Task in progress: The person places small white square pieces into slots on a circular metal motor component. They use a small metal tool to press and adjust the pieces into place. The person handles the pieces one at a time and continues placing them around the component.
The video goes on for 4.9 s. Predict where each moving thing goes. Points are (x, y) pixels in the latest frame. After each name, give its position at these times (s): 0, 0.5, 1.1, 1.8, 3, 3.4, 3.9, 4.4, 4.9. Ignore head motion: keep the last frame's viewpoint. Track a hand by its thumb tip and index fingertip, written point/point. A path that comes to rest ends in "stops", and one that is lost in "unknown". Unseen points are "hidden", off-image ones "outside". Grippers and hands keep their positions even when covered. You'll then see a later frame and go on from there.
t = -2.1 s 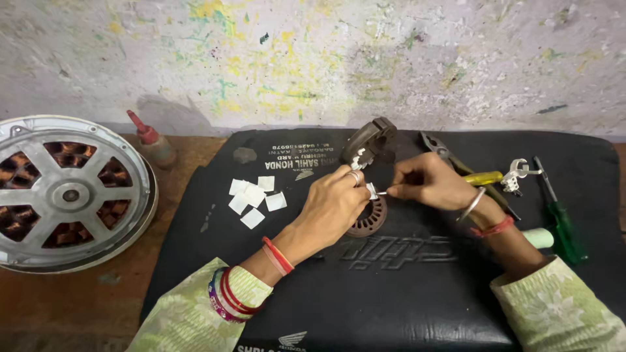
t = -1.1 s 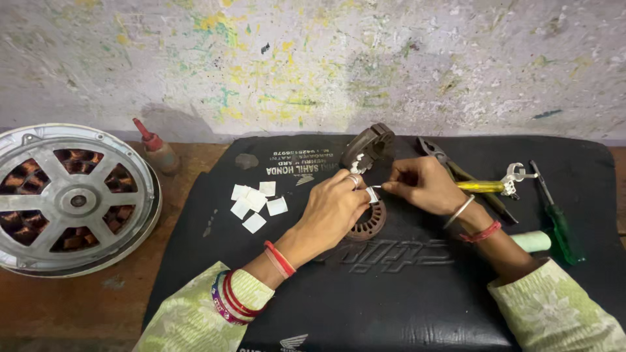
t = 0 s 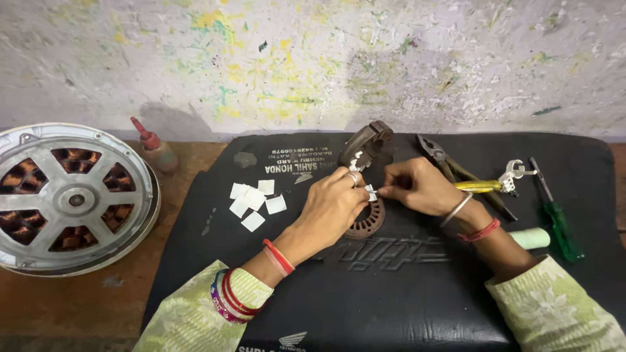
yellow-handled screwdriver: (460, 187) (463, 185) (469, 179) (475, 181) (471, 179) (467, 179) stops
right hand: (380, 194)/(395, 195) (385, 201)/(398, 202) (396, 195)/(396, 190) (393, 193)/(397, 186) (390, 191)/(392, 188) (387, 189)/(392, 189) (386, 190)/(392, 190) (391, 204)/(397, 201) (386, 189)/(395, 190)

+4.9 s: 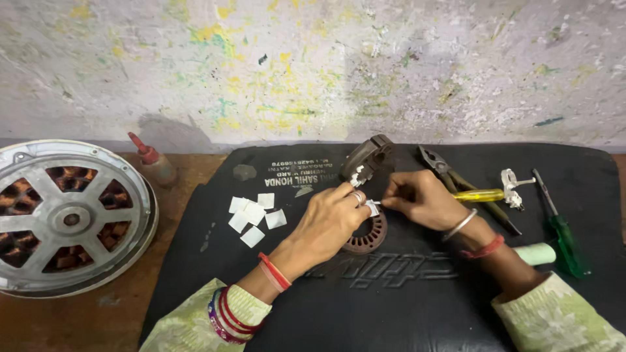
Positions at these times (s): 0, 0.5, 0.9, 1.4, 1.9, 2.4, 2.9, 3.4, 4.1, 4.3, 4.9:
yellow-handled screwdriver: (461, 197) (458, 199) (458, 200) (467, 199) (475, 241) stops
small white square paper piece: (372, 208) (370, 210) (369, 209) (368, 201) (366, 206) (365, 201) (367, 194) stops
left hand: (356, 218)/(365, 212) (356, 218)/(363, 213) (358, 217)/(361, 213) (361, 200)/(365, 185) (357, 197)/(357, 187) (358, 195)/(355, 191) (364, 206)/(365, 186) (366, 202)/(363, 193) (365, 201)/(363, 187) (365, 202)/(363, 190) (362, 199)/(362, 194)
right hand: (385, 203)/(393, 203) (384, 205)/(394, 206) (387, 221)/(393, 218) (393, 194)/(399, 190) (373, 214)/(368, 184) (368, 211)/(369, 190) (373, 202)/(372, 187) (373, 206)/(375, 187) (381, 196)/(384, 186) (381, 196)/(385, 187) (379, 201)/(383, 196)

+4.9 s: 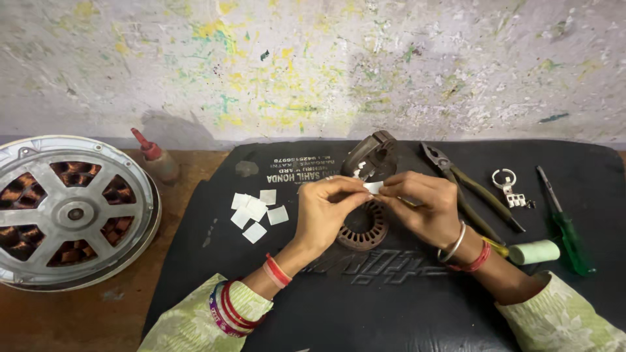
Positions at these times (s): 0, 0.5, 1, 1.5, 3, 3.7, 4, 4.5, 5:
small white square paper piece: (374, 187) (368, 187) (368, 190) (370, 192) (388, 173) (376, 191) (379, 187) (384, 181) (382, 177)
left hand: (365, 195)/(365, 190) (360, 194)/(359, 189) (366, 195)/(361, 183) (367, 195)/(363, 181) (348, 183)/(334, 146) (354, 182)/(349, 155) (353, 180)/(348, 154) (353, 182)/(344, 153) (357, 185)/(347, 158)
right hand: (383, 197)/(387, 192) (372, 201)/(373, 176) (375, 197)/(379, 187) (376, 197)/(378, 192) (395, 176)/(397, 169) (384, 193)/(387, 188) (393, 189)/(394, 184) (393, 184)/(397, 179) (391, 183)/(393, 176)

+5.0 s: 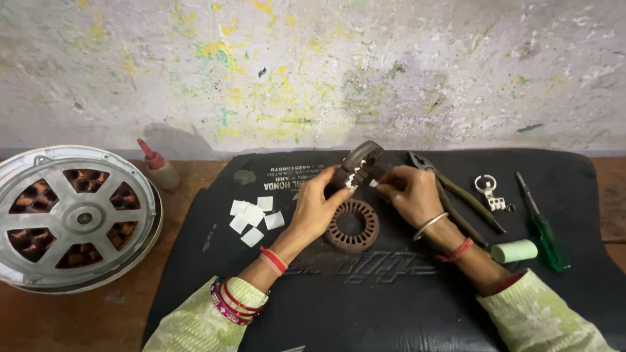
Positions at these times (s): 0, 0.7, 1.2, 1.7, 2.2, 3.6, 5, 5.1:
small white square paper piece: (374, 183) (360, 185) hidden hidden hidden (362, 187) stops
left hand: (350, 190)/(341, 166) (353, 190)/(346, 168) (354, 191)/(346, 174) (356, 193)/(346, 176) (355, 193)/(351, 179) (353, 192)/(346, 176) (350, 191)/(346, 173) (349, 190)/(347, 169)
right hand: (382, 188)/(384, 182) (369, 188)/(370, 180) (366, 188)/(367, 181) (365, 188)/(367, 183) (367, 186)/(368, 178) (366, 192)/(374, 183) (371, 190)/(392, 146) (364, 198)/(380, 149)

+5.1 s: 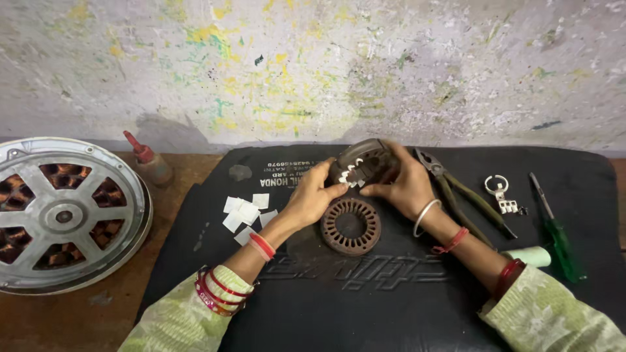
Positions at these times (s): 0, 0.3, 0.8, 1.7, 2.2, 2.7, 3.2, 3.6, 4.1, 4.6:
yellow-handled screwdriver: (451, 223) (451, 223) (451, 223) (451, 223) (451, 223) (451, 223) (451, 223) (434, 220) (442, 222) (451, 219)
small white square paper piece: (247, 212) (247, 212) (247, 212) (247, 212) (247, 212) (243, 213) (325, 213) (358, 202) (358, 203) (368, 205)
left hand: (348, 185)/(346, 163) (344, 185)/(339, 162) (344, 185)/(334, 157) (344, 192)/(342, 157) (286, 181)/(286, 174) (248, 214)/(249, 199) (330, 209)/(331, 206) (353, 202)/(353, 192) (361, 201)/(362, 193) (366, 216)/(368, 204)
right hand: (364, 195)/(382, 143) (359, 190)/(379, 155) (360, 186)/(382, 155) (365, 188)/(378, 140) (370, 186)/(382, 133) (381, 182)/(383, 135) (408, 163)/(417, 139) (394, 189)/(410, 182) (399, 194)/(406, 185) (411, 183)/(418, 179)

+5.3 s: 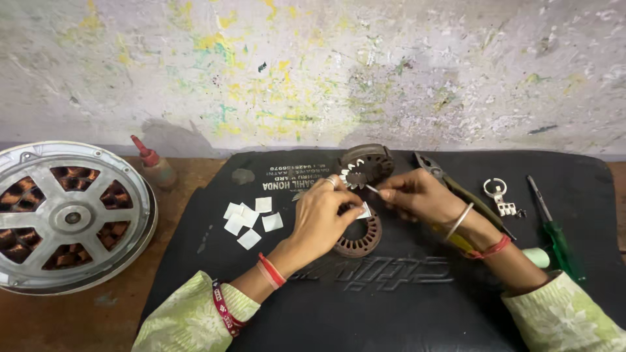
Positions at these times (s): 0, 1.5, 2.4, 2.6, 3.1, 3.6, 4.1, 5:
yellow-handled screwdriver: (442, 233) (448, 201) (457, 198) (452, 199) (450, 199) (448, 204) (450, 210) (457, 210)
left hand: (363, 210)/(360, 202) (362, 222)/(359, 209) (373, 227)/(367, 215) (371, 226)/(367, 215) (371, 225)/(364, 217) (364, 222)/(363, 213) (366, 228)/(362, 218) (367, 221)/(373, 201)
right hand: (383, 195)/(376, 198) (380, 211)/(386, 211) (383, 209)/(385, 208) (383, 211)/(388, 210) (384, 215)/(392, 214) (384, 222)/(388, 218) (382, 211)/(388, 206) (389, 206)/(395, 201)

